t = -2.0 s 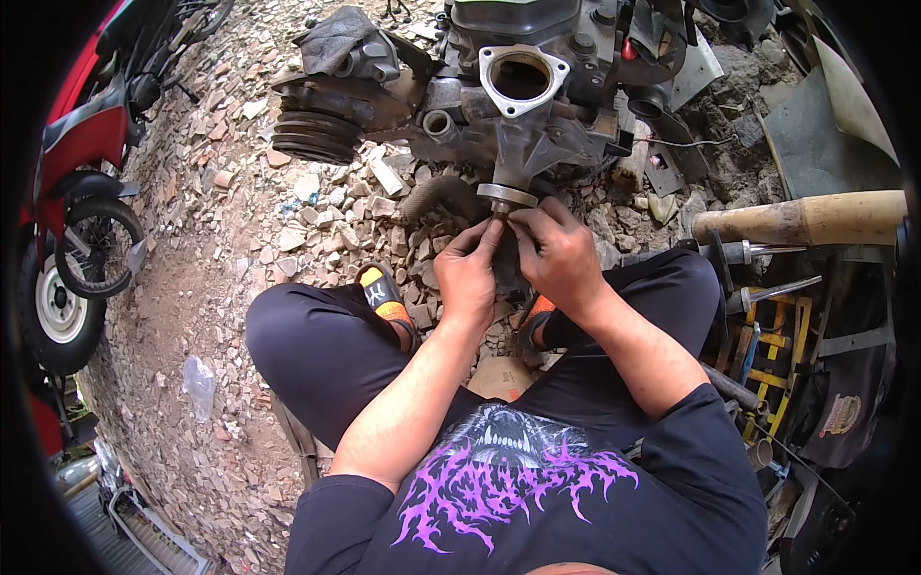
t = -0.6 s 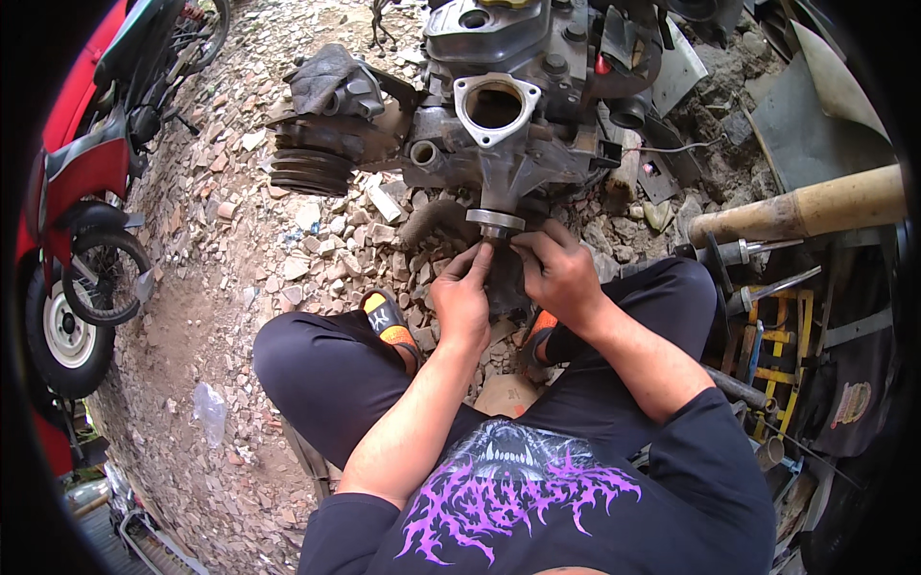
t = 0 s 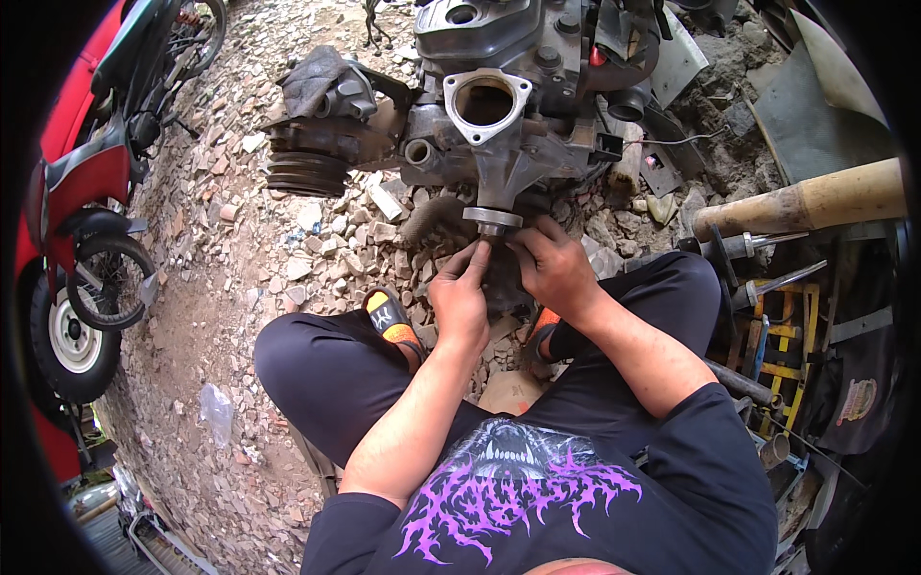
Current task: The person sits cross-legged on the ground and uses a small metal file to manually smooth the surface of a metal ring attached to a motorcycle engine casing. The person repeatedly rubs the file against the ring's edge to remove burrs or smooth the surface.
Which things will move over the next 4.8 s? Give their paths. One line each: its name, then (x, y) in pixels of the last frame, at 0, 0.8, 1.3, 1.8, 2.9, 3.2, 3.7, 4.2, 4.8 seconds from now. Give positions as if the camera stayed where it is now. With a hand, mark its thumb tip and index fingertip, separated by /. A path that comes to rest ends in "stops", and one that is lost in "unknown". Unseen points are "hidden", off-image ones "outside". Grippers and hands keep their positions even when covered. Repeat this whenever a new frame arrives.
small metal file: (507, 241) (513, 243) (499, 269) (493, 278) (501, 239) (500, 240) (492, 236) (510, 241) (510, 242)
left hand: (480, 246)/(486, 240) (477, 245)/(482, 239) (508, 289)/(502, 273) (493, 287)/(485, 280) (477, 241)/(482, 245) (479, 236)/(499, 243) stops
right hand: (516, 247)/(513, 239) (521, 250)/(518, 244) (510, 267)/(509, 257) (508, 283)/(506, 271) (524, 248)/(522, 237) (516, 247)/(515, 238) (508, 244)/(510, 236) (518, 247)/(518, 243) (517, 248)/(515, 242)

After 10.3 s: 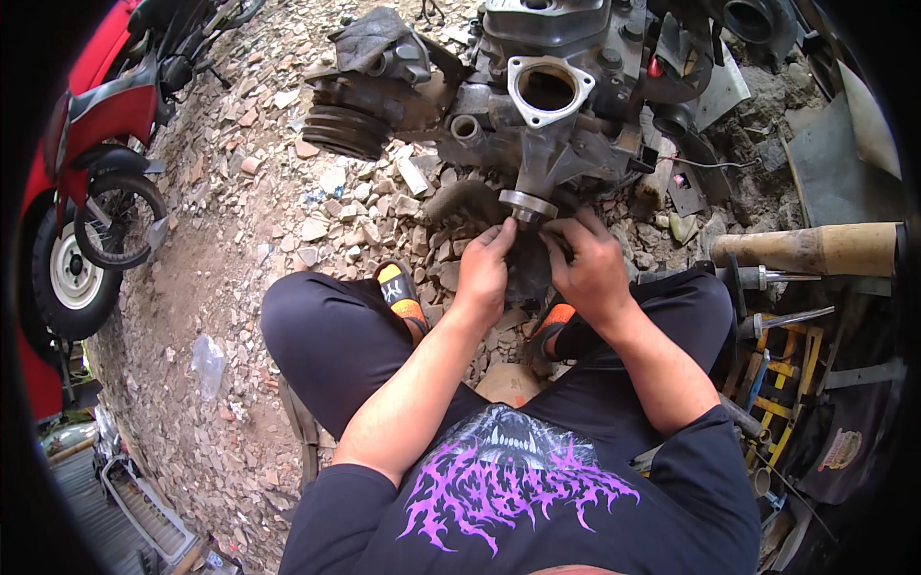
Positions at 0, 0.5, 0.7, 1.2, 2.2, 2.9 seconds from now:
small metal file: (538, 230) (517, 221) (538, 230) (529, 227) stops
left hand: (499, 216)/(524, 222) (501, 218)/(525, 224) (504, 218)/(527, 225) (501, 217)/(518, 228) (508, 224)/(512, 232) (494, 215)/(504, 231)

